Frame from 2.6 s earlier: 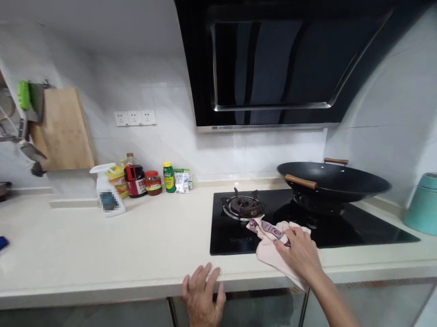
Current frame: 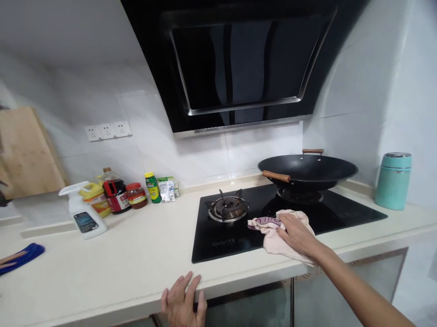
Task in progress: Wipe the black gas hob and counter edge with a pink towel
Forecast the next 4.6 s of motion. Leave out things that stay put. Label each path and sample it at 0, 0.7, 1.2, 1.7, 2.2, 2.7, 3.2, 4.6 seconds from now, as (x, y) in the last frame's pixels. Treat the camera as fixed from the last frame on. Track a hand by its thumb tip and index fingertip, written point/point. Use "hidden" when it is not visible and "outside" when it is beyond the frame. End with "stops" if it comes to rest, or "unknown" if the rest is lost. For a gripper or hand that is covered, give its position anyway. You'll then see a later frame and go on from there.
pink towel with purple print: (283, 234) (276, 244) (269, 243) (257, 239) (252, 244) (248, 244) (245, 247) (276, 260)
right hand: (279, 228)/(276, 224) (274, 241)/(274, 238) (265, 240)/(263, 235) (253, 237)/(252, 230) (247, 245)/(243, 234) (244, 245)/(243, 235) (238, 248)/(238, 239) (269, 258)/(272, 253)

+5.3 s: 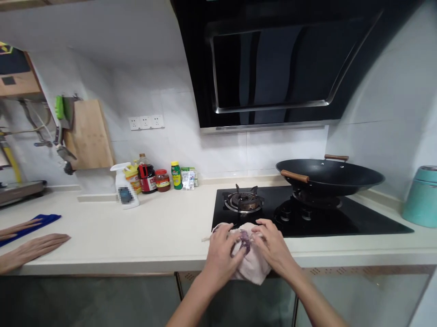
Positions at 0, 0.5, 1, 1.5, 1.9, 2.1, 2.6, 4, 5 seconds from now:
pink towel with purple print: (246, 253) (244, 250) (260, 253) (212, 255) (157, 258) (156, 256) (186, 256) (224, 261) (164, 261)
left hand: (239, 247)/(241, 235) (262, 275)/(256, 238) (284, 275)/(277, 244) (217, 279)/(220, 249) (155, 280)/(165, 243) (152, 279)/(163, 243) (190, 278)/(194, 245) (223, 273)/(226, 253) (167, 273)/(170, 252)
right hand: (255, 234)/(251, 233) (274, 229)/(275, 236) (280, 228)/(274, 230) (275, 231)/(271, 233) stops

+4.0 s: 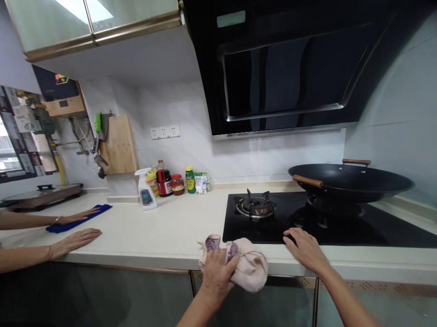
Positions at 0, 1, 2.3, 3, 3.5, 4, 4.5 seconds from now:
pink towel with purple print: (236, 263) (180, 258) (268, 265) (219, 260) (188, 255) (204, 259) (245, 261)
left hand: (235, 276)/(238, 256) (182, 271)/(185, 250) (283, 286)/(276, 254) (221, 267)/(222, 252) (188, 260)/(192, 248) (208, 263)/(209, 251) (256, 272)/(249, 253)

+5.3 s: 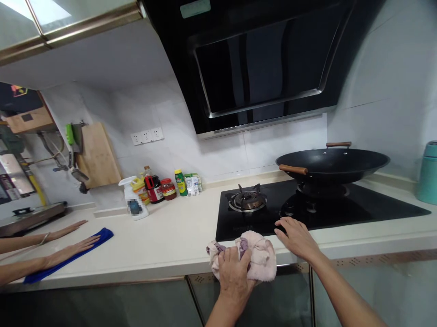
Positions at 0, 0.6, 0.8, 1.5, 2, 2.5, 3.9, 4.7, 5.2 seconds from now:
pink towel with purple print: (244, 258) (233, 259) (226, 260) (225, 260) (226, 259) (226, 260) (254, 257) (150, 267) (176, 231)
left hand: (256, 267)/(250, 252) (239, 268)/(235, 253) (232, 267)/(229, 253) (233, 265)/(227, 252) (234, 265)/(228, 252) (235, 265)/(229, 252) (261, 275)/(255, 250) (154, 263)/(158, 251) (191, 219)/(189, 216)

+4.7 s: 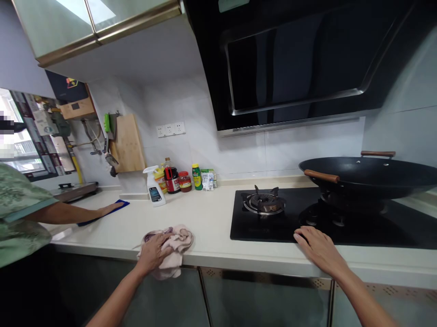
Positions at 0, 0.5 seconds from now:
pink towel with purple print: (166, 250) (191, 221)
left hand: (170, 247)/(173, 236) (205, 212)/(204, 209)

